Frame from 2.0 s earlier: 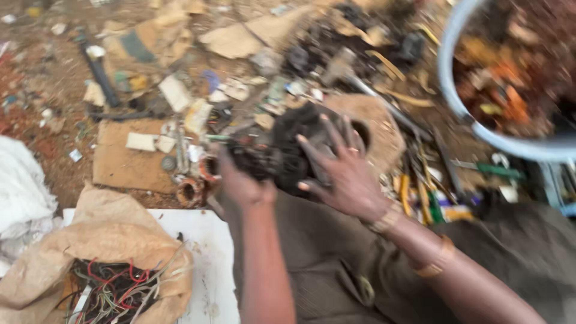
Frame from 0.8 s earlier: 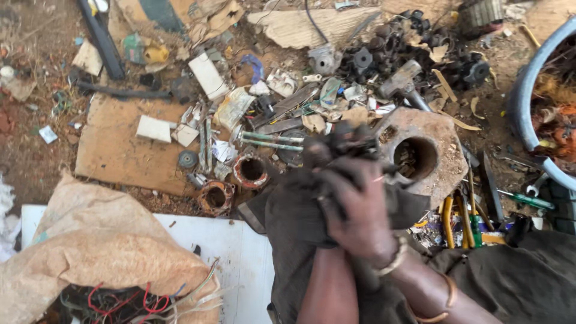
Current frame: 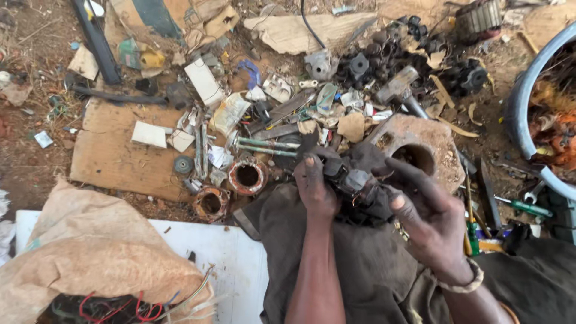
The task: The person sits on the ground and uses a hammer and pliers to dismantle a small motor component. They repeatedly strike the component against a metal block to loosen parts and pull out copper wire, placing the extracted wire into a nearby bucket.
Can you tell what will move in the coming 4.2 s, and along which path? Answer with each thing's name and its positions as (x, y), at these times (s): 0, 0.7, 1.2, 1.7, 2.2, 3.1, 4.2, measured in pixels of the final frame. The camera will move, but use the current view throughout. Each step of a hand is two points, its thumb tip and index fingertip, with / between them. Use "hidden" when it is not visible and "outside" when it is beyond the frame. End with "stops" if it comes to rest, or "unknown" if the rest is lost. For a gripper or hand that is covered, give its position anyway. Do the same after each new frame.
black motor stator with copper coils: (353, 184) (346, 198) (347, 197) (355, 198) (357, 180) (355, 175) (356, 153)
black rag: (367, 162) (353, 169) (357, 169) (362, 163) (364, 152) (364, 147) (365, 139)
screwdriver with yellow shaft and green handle: (471, 218) (471, 218) (471, 218) (471, 218) (471, 218) (471, 218) (475, 160)
left hand: (307, 161)/(324, 158) (327, 161)/(338, 173) (331, 158)/(345, 170) (344, 159)/(354, 175) (345, 146)/(345, 166) (342, 136)/(340, 154) (359, 120)/(352, 132)
right hand: (396, 197)/(394, 166) (397, 216)/(380, 201) (398, 232)/(376, 214) (390, 206)/(375, 188) (379, 191)/(372, 170) (383, 185)/(380, 162) (475, 164)/(478, 161)

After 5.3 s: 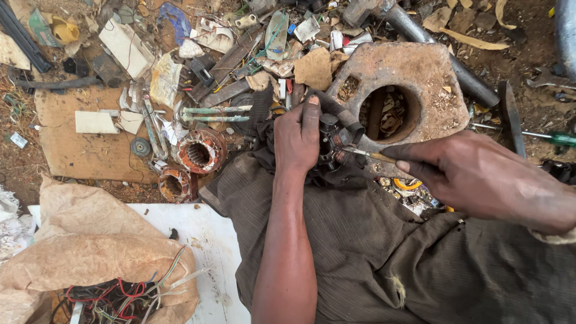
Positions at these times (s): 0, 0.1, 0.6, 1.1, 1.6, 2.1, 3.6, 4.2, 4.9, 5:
screwdriver with yellow shaft and green handle: (412, 166) (412, 165) (402, 171) (474, 223) (437, 195) (441, 184) (439, 186) (440, 178) (431, 188) (429, 189)
left hand: (315, 98)/(317, 121) (313, 97)/(316, 120) (314, 100)/(312, 120) (314, 100)/(317, 97) (308, 95)/(307, 88) (306, 98)/(308, 96) (305, 101)/(303, 85) (307, 100)/(307, 101) (306, 100)/(306, 104) (303, 102)/(305, 106)
right hand: (427, 176)/(398, 158) (432, 178)/(401, 159) (402, 181)/(370, 153) (449, 232)/(430, 190) (451, 224)/(427, 180) (447, 202)/(435, 187) (433, 196)/(411, 175) (446, 187)/(435, 174) (455, 218)/(420, 180) (462, 229)/(425, 186)

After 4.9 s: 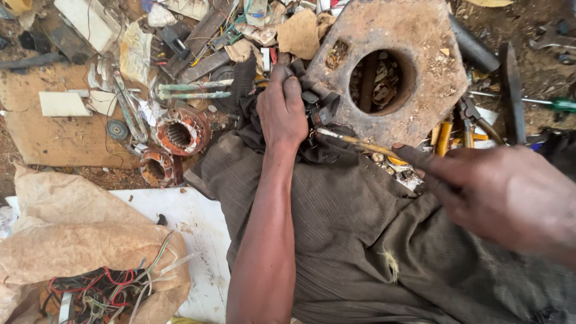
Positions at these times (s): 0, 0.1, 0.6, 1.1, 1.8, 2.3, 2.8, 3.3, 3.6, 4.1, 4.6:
screwdriver with yellow shaft and green handle: (416, 161) (414, 163) (415, 173) (420, 167) (422, 170) (421, 167) (429, 219) (432, 174) stops
long-nose pliers with dirty yellow handles: (468, 111) (468, 111) (468, 111) (468, 111) (468, 111) (468, 111) (468, 111) (468, 111) (510, 140) (393, 142) (374, 130)
left hand: (291, 76)/(291, 80) (287, 79)/(290, 83) (290, 78)/(286, 58) (291, 79)/(291, 68) (295, 75)/(286, 54) (297, 76)/(291, 59) (285, 70)/(283, 67) (292, 64)/(286, 59) (296, 62)/(293, 55) (299, 67)/(297, 68) (298, 64)/(294, 53)
right hand: (437, 188)/(404, 153) (444, 198)/(409, 158) (425, 192)/(405, 161) (438, 187)/(417, 162) (441, 196)/(400, 159) (446, 189)/(405, 162) (448, 250)/(437, 217) (455, 156)/(489, 134) (498, 162)/(510, 132) (404, 168)/(407, 168) (389, 155)/(404, 149)

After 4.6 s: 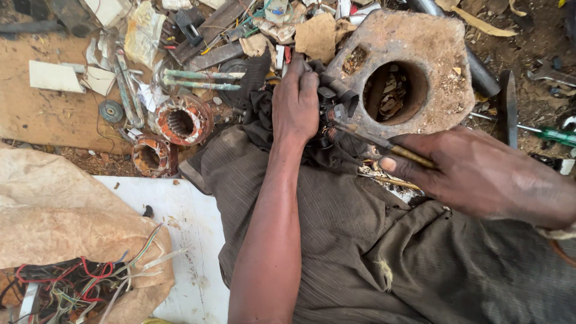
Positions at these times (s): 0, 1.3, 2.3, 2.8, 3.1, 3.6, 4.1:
black motor stator with copper coils: (323, 110) (324, 110) (320, 111) (318, 111) (316, 111) (315, 115) (309, 110)
black rag: (292, 121) (285, 122) (263, 118) (257, 117) (252, 117) (249, 120) (244, 116)
long-nose pliers with dirty yellow handles: (383, 143) (388, 139) (372, 139) (363, 140) (358, 145) (349, 143) (336, 144)
left hand: (311, 71)/(306, 60) (310, 71)/(296, 53) (306, 73)/(295, 68) (302, 74)/(293, 61) (297, 73)/(285, 53) (289, 75)/(281, 59) (281, 75)/(279, 63)
right hand: (393, 170)/(405, 165) (402, 153)/(420, 165) (389, 158)/(386, 135) (389, 159)/(389, 148) (382, 165)/(389, 155) (377, 164)/(389, 162) (373, 171)/(367, 137)

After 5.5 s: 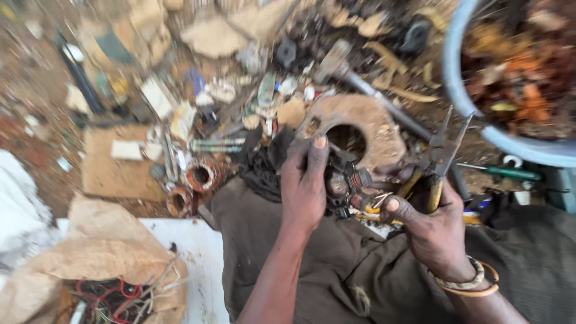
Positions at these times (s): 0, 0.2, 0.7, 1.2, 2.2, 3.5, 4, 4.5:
black motor stator with copper coils: (340, 184) (393, 211) (460, 231) (437, 233) (440, 232) (427, 209) (386, 179) (371, 168)
long-nose pliers with dirty yellow handles: (438, 160) (510, 180) (565, 214) (553, 213) (516, 198) (517, 192) (462, 173) (444, 171)
left hand: (321, 140)/(329, 154) (373, 160)/(389, 168) (439, 200)/(420, 181) (419, 209)/(420, 196) (395, 214)/(452, 198) (393, 184)/(437, 173) (360, 159)/(409, 155) (344, 150)/(371, 142)
right hand: (387, 201)/(401, 175) (435, 222)/(448, 197) (501, 229)/(505, 215) (469, 248)/(487, 225) (454, 229)/(460, 202) (440, 224)/(457, 209) (408, 203)/(424, 190) (423, 188)/(419, 186)

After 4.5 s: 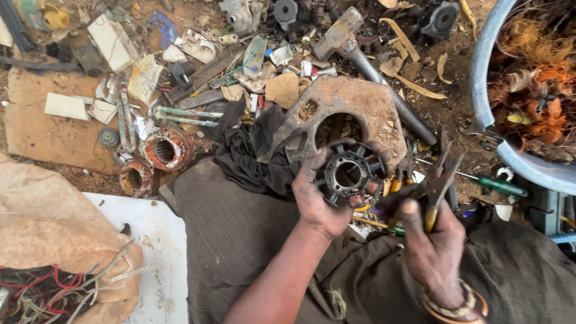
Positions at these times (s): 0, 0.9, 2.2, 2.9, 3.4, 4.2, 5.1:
black motor stator with copper coils: (348, 174) (304, 146) (299, 155) (299, 156) (298, 156) (298, 154) (293, 159)
long-nose pliers with dirty yellow handles: (434, 187) (376, 197) (339, 195) (344, 198) (348, 192) hidden (426, 182)
left hand: (318, 145)/(354, 140) (293, 122)/(291, 118) (294, 137)/(282, 126) (297, 132)/(286, 125) (297, 132)/(287, 125) (297, 131)/(289, 126) (318, 159)/(285, 120)
right hand: (406, 203)/(401, 199) (375, 212)/(379, 188) (348, 222)/(346, 182) (343, 214)/(364, 212) (356, 207)/(381, 221) (388, 197)/(390, 163) (428, 208)/(439, 172)

